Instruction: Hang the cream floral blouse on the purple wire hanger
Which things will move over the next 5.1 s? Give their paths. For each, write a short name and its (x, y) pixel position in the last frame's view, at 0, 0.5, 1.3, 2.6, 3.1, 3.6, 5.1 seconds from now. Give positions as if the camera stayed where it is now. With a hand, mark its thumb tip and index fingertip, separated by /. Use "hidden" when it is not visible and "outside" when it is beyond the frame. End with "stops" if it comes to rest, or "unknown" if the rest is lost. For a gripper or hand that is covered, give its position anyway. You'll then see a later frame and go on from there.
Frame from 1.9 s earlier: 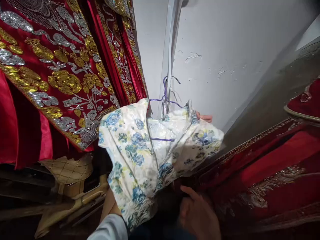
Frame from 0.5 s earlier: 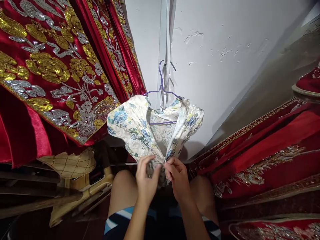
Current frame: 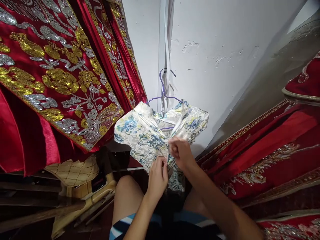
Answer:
cream floral blouse: (158, 140) (156, 136) (163, 134) (173, 184) (181, 198) (167, 169) (165, 149)
left hand: (166, 164)/(168, 163) (165, 165)/(168, 168) (135, 99)/(138, 102) (197, 177)/(200, 183) (169, 189)/(176, 186) (126, 176)/(129, 173) (139, 108)/(140, 111)
right hand: (170, 140)/(176, 146) (171, 112)/(176, 112) (169, 130)/(175, 134) (182, 173)/(180, 177) unknown

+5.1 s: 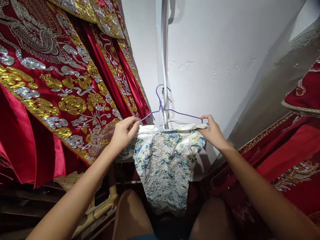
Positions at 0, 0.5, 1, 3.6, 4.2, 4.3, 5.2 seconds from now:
cream floral blouse: (165, 163) (175, 158) (170, 157) (161, 151) (164, 148) (164, 148) (166, 153)
left hand: (139, 123)/(140, 125) (139, 116)/(140, 114) (137, 126)/(137, 125) outside (166, 169)/(167, 172) (167, 169)/(167, 174) (167, 121)/(167, 123)
right hand: (196, 129)/(198, 118) (204, 118)/(194, 126) (211, 123)/(202, 126) (164, 152)/(168, 156) (163, 165)/(166, 174) (164, 161)/(167, 171) (174, 125)/(175, 133)

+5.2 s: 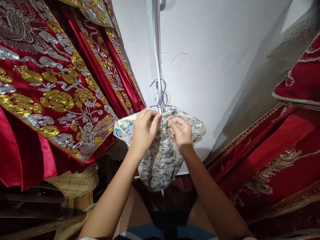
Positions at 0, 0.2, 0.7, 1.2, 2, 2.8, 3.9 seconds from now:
cream floral blouse: (161, 148) (161, 147) (160, 147) (169, 156) (179, 201) (188, 226) (156, 151)
left hand: (161, 116)/(161, 118) (163, 118)/(162, 121) (123, 108)/(125, 111) (132, 154)/(133, 149) (181, 180)/(184, 187) (175, 229)/(171, 234) unknown
right hand: (168, 119)/(170, 127) (169, 120)/(166, 128) (167, 141)/(169, 151) (173, 164)/(174, 176) (186, 177)/(186, 194) (192, 222)/(203, 224) (179, 133)/(183, 138)

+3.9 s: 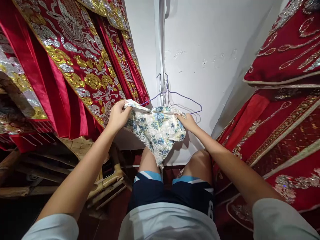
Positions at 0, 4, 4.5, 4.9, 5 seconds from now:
cream floral blouse: (158, 130) (154, 143) (156, 139) stops
right hand: (176, 116)/(179, 121) (166, 149)/(167, 153) (167, 149)/(171, 155) (168, 149)/(172, 156) (166, 151)/(170, 157)

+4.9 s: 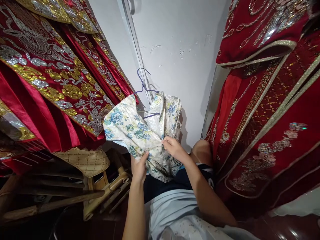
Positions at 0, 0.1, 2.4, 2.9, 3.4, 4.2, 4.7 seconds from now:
cream floral blouse: (147, 137) (149, 136) (166, 142) (164, 157) (179, 163) (149, 141) (152, 139)
left hand: (148, 151)/(144, 147) (140, 151)/(130, 149) (158, 135)/(160, 134) (166, 154)/(161, 134) (171, 158)/(174, 157) (121, 132)/(127, 131) (126, 111)/(131, 108)

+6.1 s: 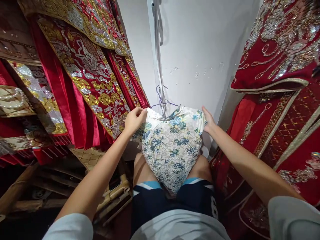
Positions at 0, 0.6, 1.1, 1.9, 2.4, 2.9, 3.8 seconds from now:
cream floral blouse: (170, 145) (163, 155) (134, 164) (161, 140) (161, 144) (165, 144) (166, 138)
purple wire hanger: (164, 106) (141, 116) (134, 128) (162, 104) (163, 110) stops
left hand: (146, 110)/(145, 111) (143, 101)/(143, 114) (154, 96)/(162, 109) (151, 150)/(149, 147) (157, 162)/(153, 159) (160, 167)/(152, 162) (173, 168)/(177, 169)

